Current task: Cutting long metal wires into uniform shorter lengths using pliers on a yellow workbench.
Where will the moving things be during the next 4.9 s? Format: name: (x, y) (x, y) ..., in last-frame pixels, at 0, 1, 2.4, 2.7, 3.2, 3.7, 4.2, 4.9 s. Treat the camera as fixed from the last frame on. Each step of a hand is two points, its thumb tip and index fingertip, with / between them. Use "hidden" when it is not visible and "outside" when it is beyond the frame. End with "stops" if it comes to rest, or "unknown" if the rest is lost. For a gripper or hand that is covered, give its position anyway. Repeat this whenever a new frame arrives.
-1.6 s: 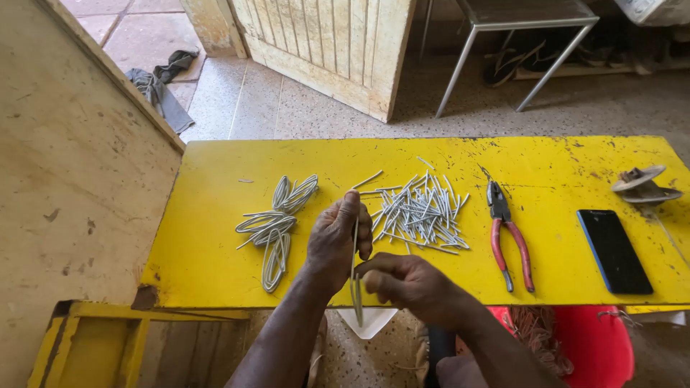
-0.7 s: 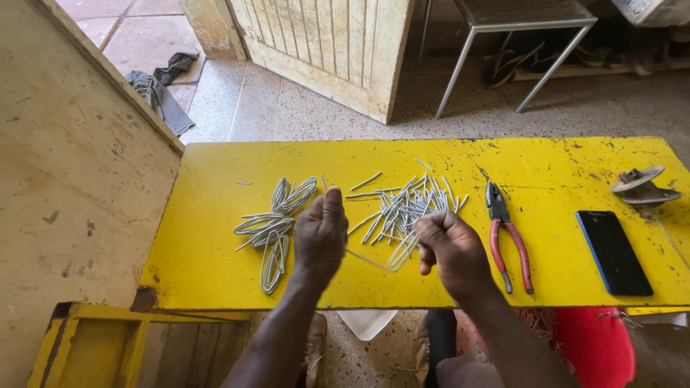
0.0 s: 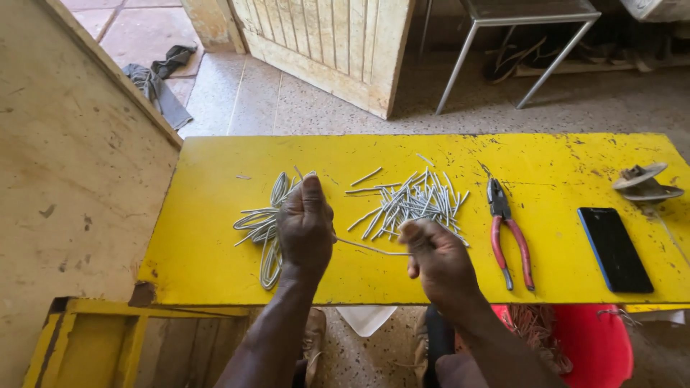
red-handled pliers: (503, 221) (502, 219) (426, 233) (405, 231) (397, 230) (397, 227) (387, 226) (396, 226)
long bent metal wire: (372, 249) (339, 249) (337, 269) (342, 275) (342, 276) (345, 274) (336, 273) (332, 272)
left hand: (311, 181)/(322, 213) (354, 194)/(365, 199) (357, 195)/(370, 204) (366, 203)/(371, 213) (377, 206)/(377, 218) (378, 202)/(382, 216) (368, 202)/(372, 216) (355, 208)/(370, 214)
right hand: (407, 226)/(400, 245) (485, 246)/(522, 237) (414, 263)/(420, 269) (405, 266)/(404, 272) (386, 252)/(388, 256) (376, 245)/(392, 262) (369, 242)/(391, 264) (384, 253)/(388, 254)

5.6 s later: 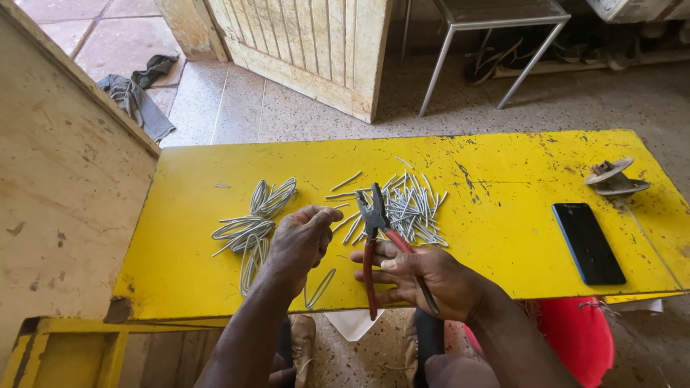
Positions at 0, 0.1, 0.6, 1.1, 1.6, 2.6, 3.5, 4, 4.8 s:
red-handled pliers: (378, 233) (376, 234) (370, 249) (488, 211) (492, 218) stops
long bent metal wire: (313, 280) (314, 281) (332, 275) (325, 283) (365, 254) (388, 280) (391, 276) (389, 272) (382, 261)
left hand: (334, 210)/(343, 221) (333, 211)/(340, 219) (336, 211)/(333, 218) (331, 215)/(348, 215) (341, 208)/(350, 201) (363, 276)/(368, 261) (360, 267)/(359, 253) (358, 267)/(348, 267) (323, 215)/(349, 212)
right hand: (389, 266)/(360, 251) (391, 271)/(358, 252) (394, 294)/(350, 282) (478, 231)/(499, 218) (393, 253)/(385, 256) (406, 288)/(416, 285) (415, 287)/(426, 282) (414, 282)/(424, 278) (409, 238)/(400, 265)

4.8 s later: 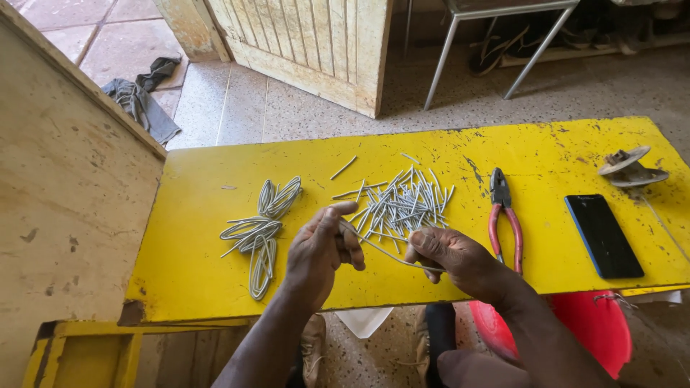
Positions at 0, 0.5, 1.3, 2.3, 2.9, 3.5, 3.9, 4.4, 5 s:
red-handled pliers: (502, 210) (502, 210) (502, 210) (502, 210) (502, 210) (517, 203) (421, 230) (389, 241) (386, 233)
long bent metal wire: (390, 257) (372, 282) (346, 283) (341, 257) (346, 257) (349, 263) (333, 251) (327, 256) (323, 253)
left hand: (329, 211)/(356, 208) (350, 211)/(361, 234) (320, 199)/(319, 235) (298, 187)/(348, 211) (361, 215)/(369, 228) (372, 226)/(385, 234) (347, 221)/(363, 212) (345, 230)/(365, 225) (342, 226)/(362, 213)
right hand: (417, 233)/(409, 259) (384, 267)/(398, 295) (371, 283)/(392, 302) (358, 282)/(358, 299) (481, 223)/(524, 219) (515, 233)/(519, 205) (445, 282)/(429, 264) (409, 286)/(391, 242) (386, 264)/(387, 236)

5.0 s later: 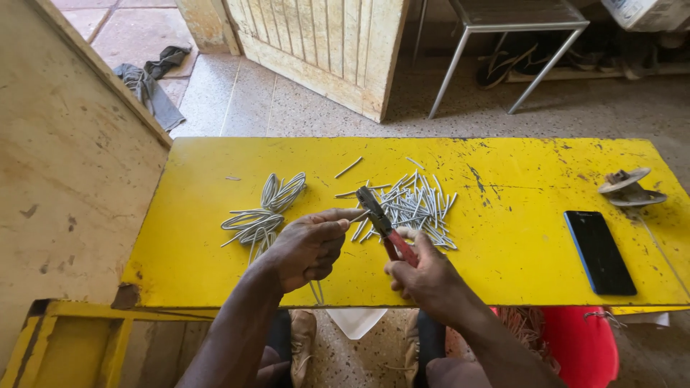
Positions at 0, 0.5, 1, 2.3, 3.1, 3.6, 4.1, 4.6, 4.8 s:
red-handled pliers: (389, 234) (385, 231) (390, 220) (375, 229) (378, 225) (375, 229) (385, 235) (510, 220) (502, 215)
long bent metal wire: (326, 250) (328, 249) (315, 236) (343, 217) (345, 213) (336, 209) (322, 219) (343, 227) (358, 217)
left hand: (346, 224)/(366, 213) (346, 222)/(366, 214) (320, 208)/(348, 216) (352, 205)/(361, 217) (352, 205)/(360, 217) (343, 192)/(357, 204) (318, 203)/(337, 200) (356, 216)/(368, 213) (369, 216)/(370, 215)
right hand: (386, 265)/(389, 238) (375, 256)/(384, 267) (377, 242)/(381, 244) (367, 260)/(361, 258) (358, 240)/(372, 265) (364, 245)/(368, 273) (382, 266)/(363, 252) (496, 248)/(519, 225) (480, 226)/(506, 210)

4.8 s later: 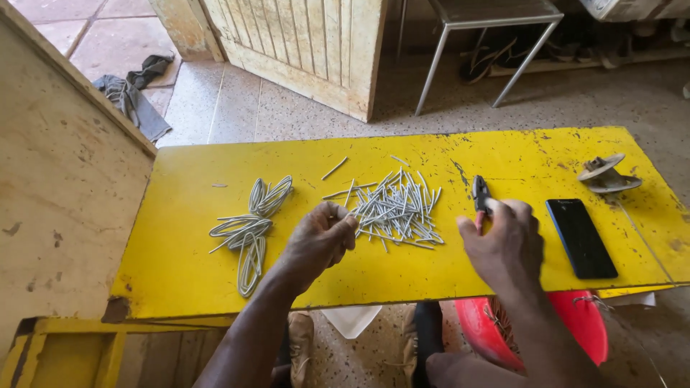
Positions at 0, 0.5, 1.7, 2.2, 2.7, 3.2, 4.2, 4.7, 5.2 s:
long bent metal wire: (343, 221) (369, 218) (351, 212) (356, 231) (354, 261) (367, 232) (394, 251) (395, 235) (399, 230)
left hand: (353, 219)/(355, 218) (349, 219)/(359, 219) (326, 205)/(331, 237) (321, 217)/(342, 244) (330, 242)/(329, 265) (320, 222)/(337, 238) (373, 268)/(372, 294) (379, 253)/(364, 279) (383, 253)/(391, 270)
right hand: (463, 222)/(487, 205) (394, 219)/(384, 226) (377, 229)/(372, 235) (393, 229)/(372, 255) (378, 260)/(375, 290) (413, 226)/(394, 256) (418, 213)/(410, 251) (402, 220)/(391, 220) (401, 215)/(396, 218)

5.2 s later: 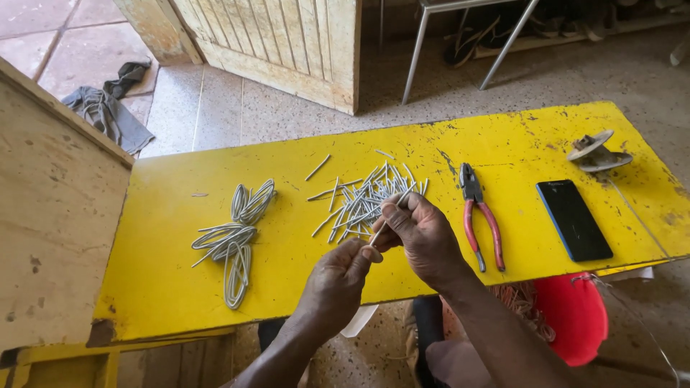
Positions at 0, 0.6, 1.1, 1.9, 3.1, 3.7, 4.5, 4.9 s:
red-handled pliers: (475, 205) (475, 205) (475, 205) (483, 199) (367, 231) (363, 231) (361, 235) (348, 255)
long bent metal wire: (386, 223) (379, 225) (376, 219) (336, 206) (330, 200) (341, 215) (311, 223) (297, 201)
left hand: (370, 249)/(380, 265) (365, 246)/(376, 263) (362, 246)/(371, 263) (326, 242)/(347, 224) (341, 207)/(337, 227) (345, 209)/(341, 225) (306, 204)/(316, 197) (282, 194)/(286, 187)
right hand: (387, 207)/(382, 210) (373, 218)/(373, 218) (370, 214)/(369, 217) (483, 207)/(486, 220) (385, 281)/(360, 243) (344, 251)/(369, 266) (359, 253)/(347, 259) (352, 280)/(339, 282)

